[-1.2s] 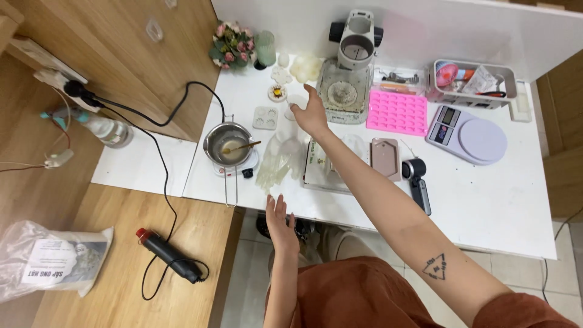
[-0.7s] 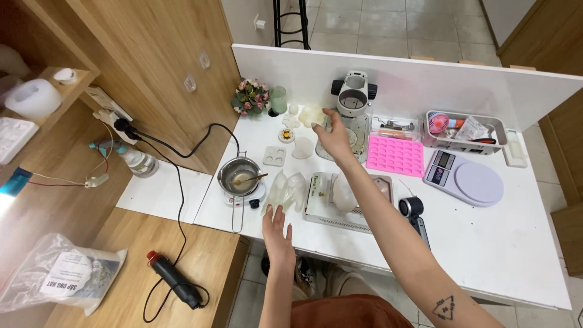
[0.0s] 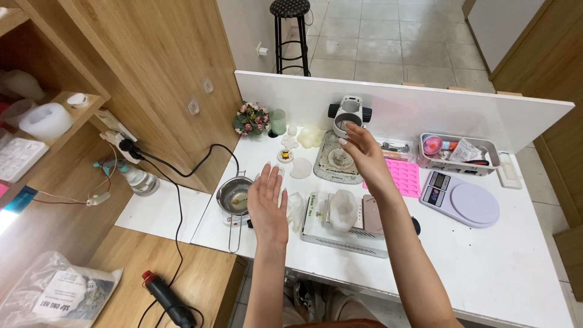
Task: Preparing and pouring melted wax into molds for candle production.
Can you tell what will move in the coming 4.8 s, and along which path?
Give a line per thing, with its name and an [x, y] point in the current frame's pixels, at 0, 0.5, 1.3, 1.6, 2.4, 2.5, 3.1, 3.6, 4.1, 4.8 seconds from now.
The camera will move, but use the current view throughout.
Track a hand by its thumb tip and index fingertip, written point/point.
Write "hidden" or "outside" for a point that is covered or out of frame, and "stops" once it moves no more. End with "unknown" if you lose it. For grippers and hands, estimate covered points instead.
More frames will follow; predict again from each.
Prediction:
left hand: [256, 181]/[269, 164] [268, 168]/[278, 162] [370, 196]/[365, 171] [315, 174]/[321, 152] [265, 195]/[270, 186] [269, 196]/[278, 197] [280, 191]/[287, 212] [269, 190]/[268, 176] [281, 196]/[279, 185] [267, 199]/[272, 185]
right hand: [342, 144]/[347, 125] [382, 156]/[380, 139] [376, 185]/[362, 165] [383, 195]/[344, 177] [395, 198]/[391, 187] [396, 197]/[391, 193] [400, 191]/[397, 207] [428, 188]/[421, 172] [439, 192]/[425, 176] [454, 199]/[426, 178]

